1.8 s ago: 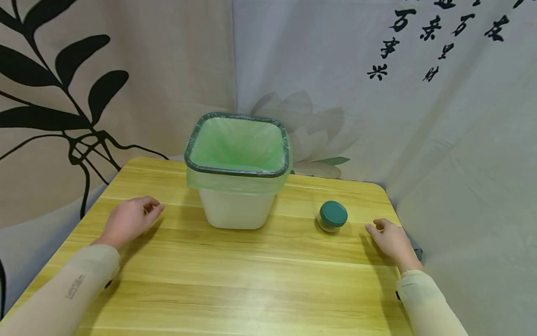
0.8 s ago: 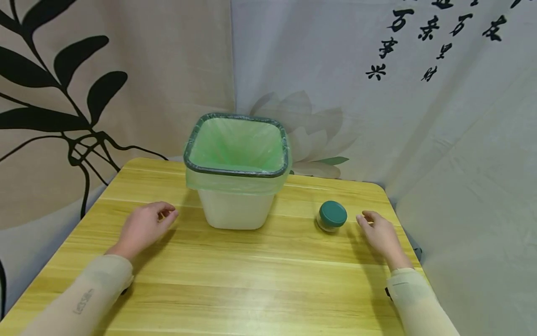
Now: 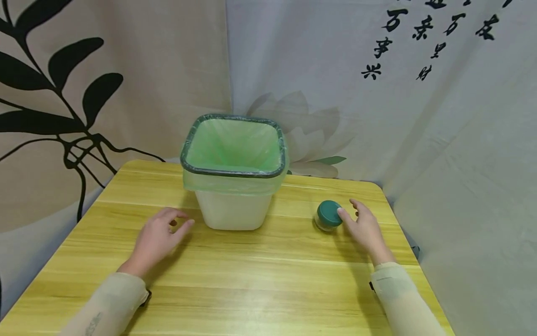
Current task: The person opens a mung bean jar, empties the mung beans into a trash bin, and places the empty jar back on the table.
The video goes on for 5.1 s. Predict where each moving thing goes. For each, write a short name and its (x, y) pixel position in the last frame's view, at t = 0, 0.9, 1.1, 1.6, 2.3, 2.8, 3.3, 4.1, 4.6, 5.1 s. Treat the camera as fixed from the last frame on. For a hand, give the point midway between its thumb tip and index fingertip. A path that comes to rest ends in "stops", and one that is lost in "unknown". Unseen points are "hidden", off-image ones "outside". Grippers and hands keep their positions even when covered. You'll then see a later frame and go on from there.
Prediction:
left hand: (186, 220) (200, 230) (203, 231) (210, 237) (212, 239) (213, 240) (213, 241) (214, 244) stops
right hand: (340, 204) (325, 202) (322, 203) (320, 205) (321, 210) unknown

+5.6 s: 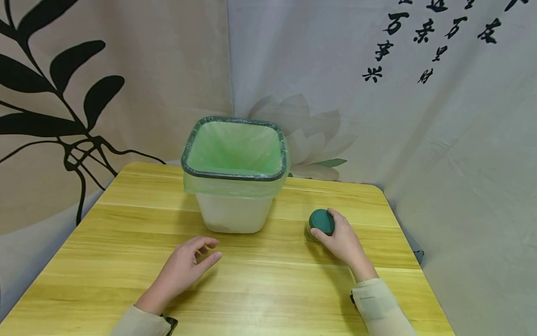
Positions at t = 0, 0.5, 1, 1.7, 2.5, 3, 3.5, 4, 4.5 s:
small clear jar with green lid: (320, 225) (317, 226) (313, 227) (300, 232) (294, 231) (294, 230) (292, 231) stops
left hand: (216, 249) (217, 249) (217, 250) (220, 251) (228, 247) (234, 246) (239, 245) (244, 245) (251, 244)
right hand: (316, 218) (310, 219) (306, 220) (292, 226) (288, 224) (287, 223) (286, 224) stops

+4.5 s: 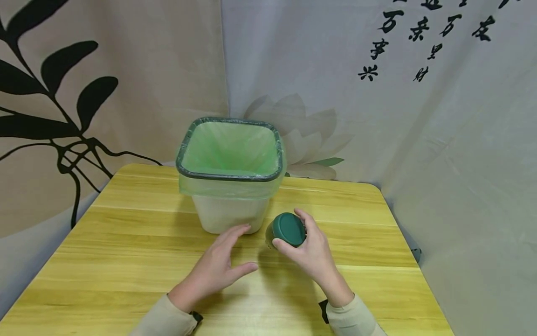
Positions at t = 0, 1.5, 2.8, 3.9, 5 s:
small clear jar with green lid: (285, 231) (279, 236) (272, 241) stops
left hand: (248, 245) (256, 247) (263, 244) stops
right hand: (280, 224) (276, 228) (270, 231) (267, 232) (265, 233)

